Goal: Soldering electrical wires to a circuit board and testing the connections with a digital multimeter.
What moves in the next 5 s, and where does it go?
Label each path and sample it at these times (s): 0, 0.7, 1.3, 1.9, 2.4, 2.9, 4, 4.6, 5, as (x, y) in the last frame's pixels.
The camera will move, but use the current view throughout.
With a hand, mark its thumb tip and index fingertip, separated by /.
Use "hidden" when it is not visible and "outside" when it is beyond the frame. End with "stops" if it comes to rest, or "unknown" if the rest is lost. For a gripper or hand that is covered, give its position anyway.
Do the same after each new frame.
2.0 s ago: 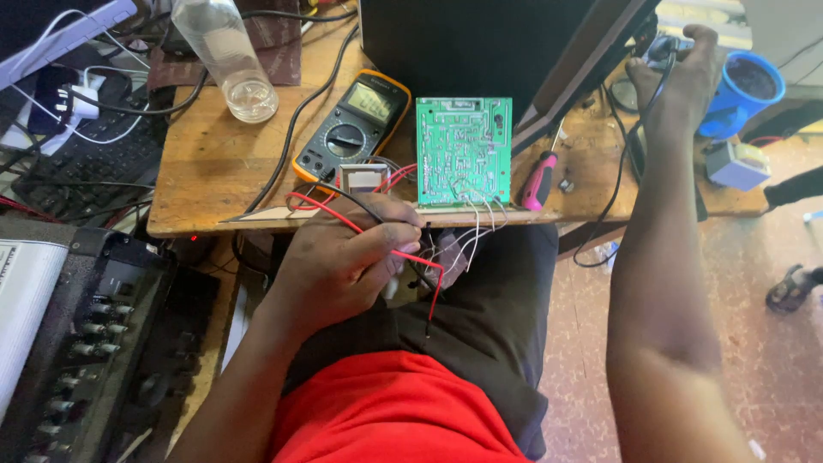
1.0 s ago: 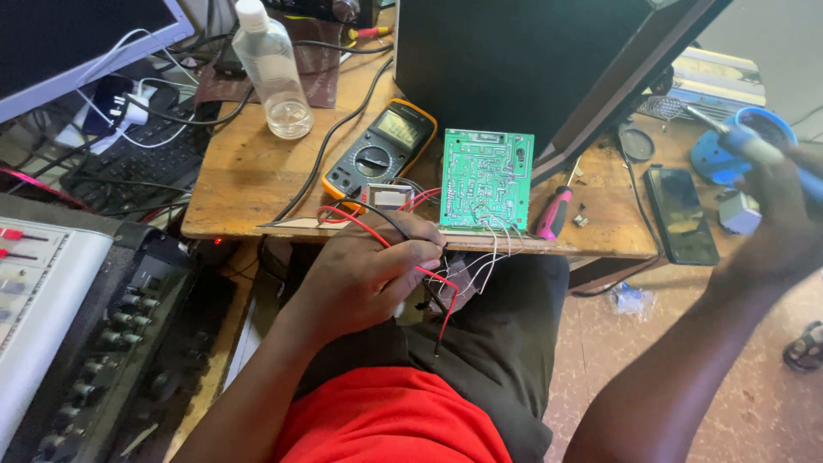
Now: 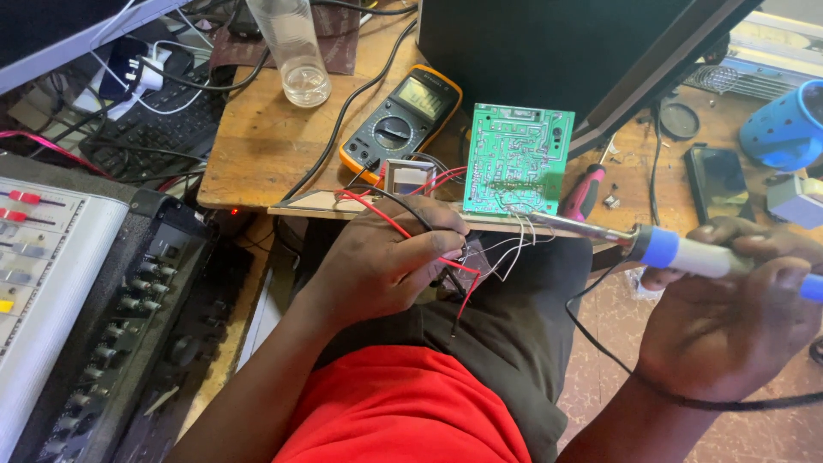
blue and white soldering iron: (697, 257) (611, 241) (614, 234) (615, 226) (619, 212) (620, 217) stops
black multimeter probe with lead: (447, 273) (439, 271) (436, 268) (435, 260) (435, 246) stops
left hand: (442, 250)/(460, 244) (440, 255)/(455, 250) (439, 263)/(454, 253) (443, 262)/(453, 254) stops
right hand: (793, 267)/(756, 258) (666, 249)/(653, 240) (669, 240)/(663, 234) (671, 227)/(672, 216) (671, 204)/(670, 209) (665, 213)/(670, 211) (671, 208)/(668, 209) (672, 207)/(678, 202) (679, 210)/(687, 203)

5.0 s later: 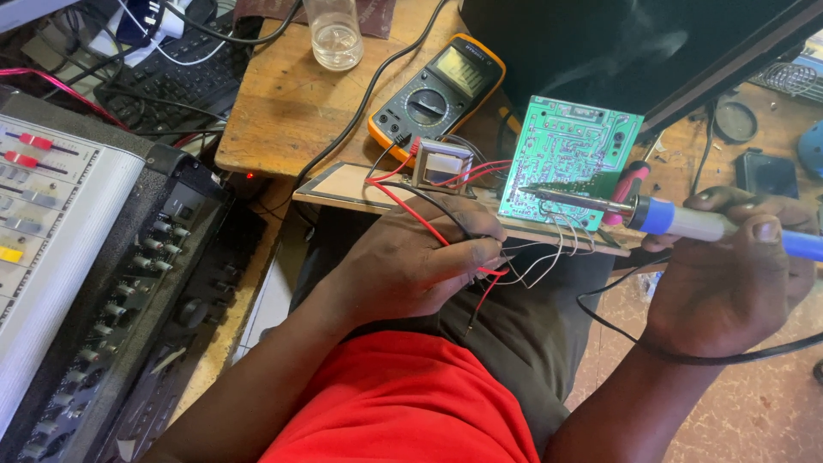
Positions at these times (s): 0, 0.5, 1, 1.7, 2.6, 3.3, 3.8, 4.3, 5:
blue and white soldering iron: (692, 224) (692, 225) (685, 224) (685, 223) (686, 227) (691, 234) (690, 242) (684, 245) (681, 251)
right hand: (760, 225)/(771, 217) (759, 225)/(758, 218) (753, 222)/(754, 218) (754, 223)/(761, 214) (755, 228)/(757, 220) (769, 238)/(741, 231) (770, 252)/(744, 242) (758, 257)/(735, 246) (756, 265)/(735, 255)

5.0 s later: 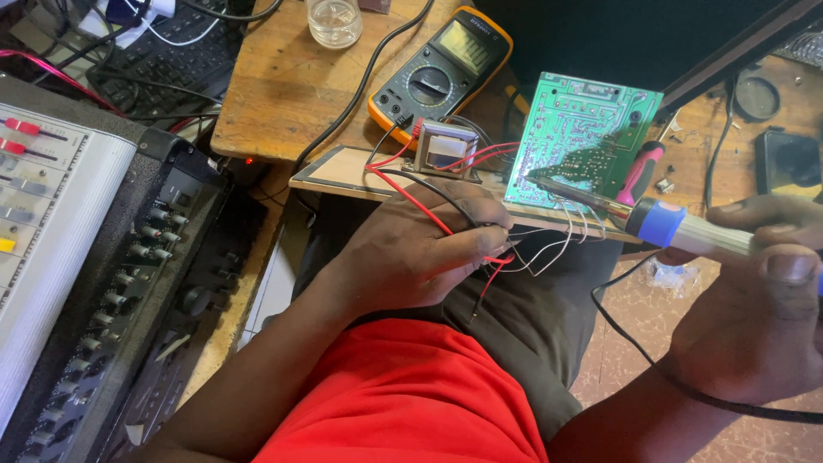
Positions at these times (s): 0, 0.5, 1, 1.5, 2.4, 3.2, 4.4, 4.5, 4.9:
blue and white soldering iron: (702, 237) (700, 226) (705, 225) (702, 220) (721, 222) (701, 219) stops
right hand: (786, 252)/(762, 240) (786, 238)/(756, 233) (795, 235)/(759, 226) (795, 229)/(755, 222) (811, 233)/(777, 226) (786, 224)/(753, 225) (788, 229)/(758, 230) stops

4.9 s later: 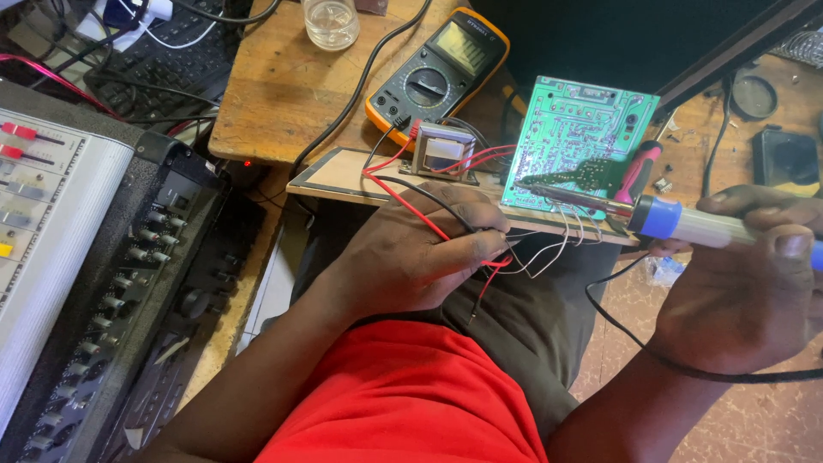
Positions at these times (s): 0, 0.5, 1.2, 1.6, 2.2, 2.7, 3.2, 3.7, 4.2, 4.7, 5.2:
blue and white soldering iron: (698, 228) (696, 226) (731, 233) (712, 224) (705, 223) (708, 226) (778, 241) outside (725, 250) (711, 237) (708, 237)
right hand: (789, 233)/(757, 228) (782, 234)/(750, 228) (822, 239)/(801, 236) (795, 224)/(804, 218) (785, 226)/(783, 230) (788, 229)/(789, 232) outside outside (818, 257)/(799, 253) (807, 239)/(807, 236) (804, 243)/(791, 245)

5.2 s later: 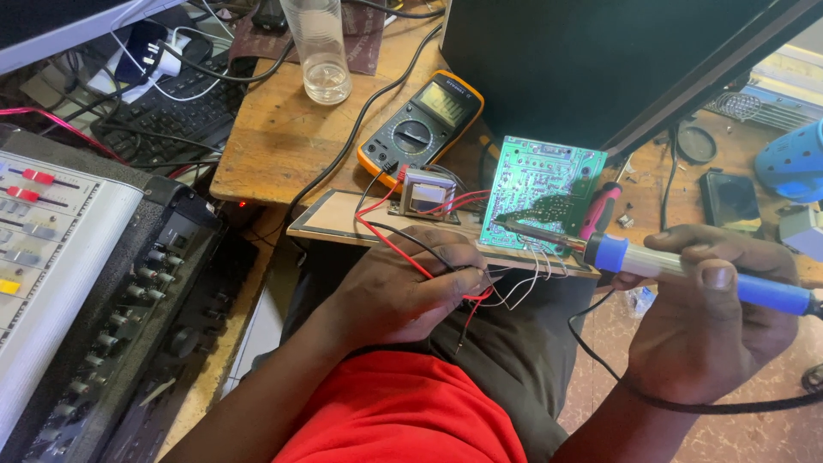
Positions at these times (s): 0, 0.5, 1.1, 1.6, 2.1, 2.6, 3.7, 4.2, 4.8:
blue and white soldering iron: (647, 261) (648, 260) (649, 259) (651, 260) (640, 261) (638, 261) (752, 284) outside (819, 113)
red multimeter test lead: (451, 292) (451, 291) (451, 291) (450, 292) (450, 293) (451, 292) (437, 288) (465, 281) (467, 279)
black multimeter probe with lead: (460, 270) (460, 270) (460, 269) (461, 270) (459, 269) (460, 270) (448, 272) (478, 263) (478, 257)
left hand: (472, 283)/(484, 279) (473, 283)/(485, 280) (474, 284)/(484, 277) (471, 283)/(485, 279) (472, 284)/(485, 280) (471, 284)/(484, 280) (453, 287)/(471, 283) (474, 277)/(494, 274) (477, 274)/(495, 270)
right hand: (716, 263)/(710, 266) (714, 264)/(709, 267) (714, 262)/(711, 264) (719, 265)/(712, 270) (709, 265)/(709, 264) (708, 264)/(700, 264) (817, 299)/(782, 281) outside outside

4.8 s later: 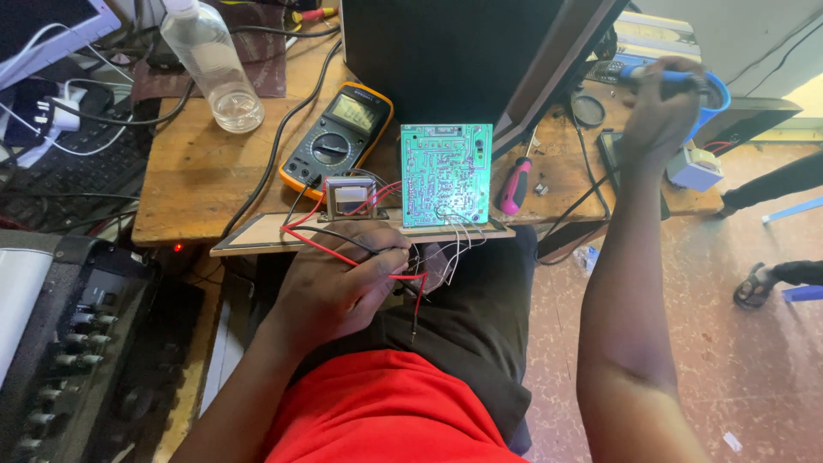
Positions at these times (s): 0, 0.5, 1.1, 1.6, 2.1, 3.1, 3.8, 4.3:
blue and white soldering iron: (649, 75) (619, 77) stops
red multimeter test lead: (381, 274) (373, 273) (369, 261) (397, 271) (458, 159) (474, 128) (456, 123) (461, 116)
black multimeter probe with lead: (387, 252) (377, 255) (362, 249) (360, 243) (425, 276) (362, 208) (369, 130) (391, 128)
left hand: (392, 268)/(402, 260) (386, 267)/(398, 259) (387, 258)/(392, 256) (380, 250)/(387, 248) (376, 250)/(391, 211) (375, 223)/(378, 210) (386, 147)/(377, 135) (416, 140)/(414, 143)
right hand: (661, 63)/(657, 61) (496, 278)/(481, 292) (398, 298)/(406, 253) (464, 324)/(453, 328) (534, 240)/(502, 236) (500, 179)/(499, 173) (454, 179)/(458, 179) (458, 184)/(461, 177)

